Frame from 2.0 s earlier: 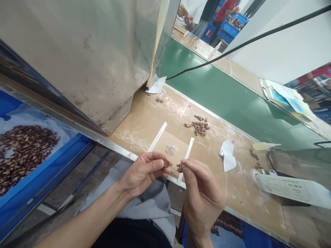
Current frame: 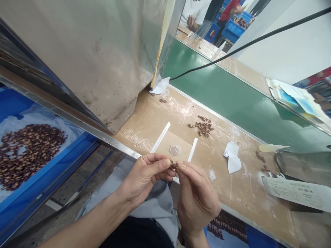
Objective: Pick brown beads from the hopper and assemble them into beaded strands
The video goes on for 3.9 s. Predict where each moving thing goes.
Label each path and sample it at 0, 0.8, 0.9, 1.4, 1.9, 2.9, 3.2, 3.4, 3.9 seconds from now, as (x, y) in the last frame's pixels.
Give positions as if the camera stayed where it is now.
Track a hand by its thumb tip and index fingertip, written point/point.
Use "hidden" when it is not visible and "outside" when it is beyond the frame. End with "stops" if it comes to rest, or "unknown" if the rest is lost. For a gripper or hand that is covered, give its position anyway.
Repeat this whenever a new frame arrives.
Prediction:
small brown round base piece: (171, 165) (173, 169) (173, 169) (178, 169) (184, 184) (190, 185) (197, 179) (193, 174) (196, 178)
small copper-brown bead piece: (175, 166) (178, 169) (179, 169) (186, 170) (192, 184) (213, 189) (211, 182) (214, 178) (215, 183)
left hand: (174, 162)/(171, 163) (173, 170)/(167, 186) (173, 171)/(169, 186) (178, 170)/(177, 184) (181, 184)/(180, 194) (187, 184)/(186, 195) (196, 177)/(187, 189) (191, 171)/(180, 185) (196, 174)/(185, 189)
right hand: (180, 169)/(179, 168) (182, 173)/(183, 170) (183, 174)/(184, 171) (188, 173)/(193, 172) (194, 186)/(201, 190) (210, 196)/(226, 196) (211, 185)/(218, 187) (214, 179)/(218, 180) (214, 185)/(219, 183)

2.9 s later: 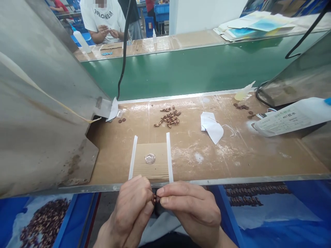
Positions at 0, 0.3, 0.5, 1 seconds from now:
small brown round base piece: (154, 198) (158, 189) (160, 183) (162, 185)
small copper-brown bead piece: (157, 199) (162, 188) (163, 182) (165, 187)
left hand: (149, 200)/(150, 214) (152, 189)/(150, 206) (153, 182)/(151, 201) (156, 184)/(156, 204)
right hand: (166, 203)/(158, 206) (168, 189)/(163, 193) (168, 181)/(164, 184) (171, 186)/(163, 188)

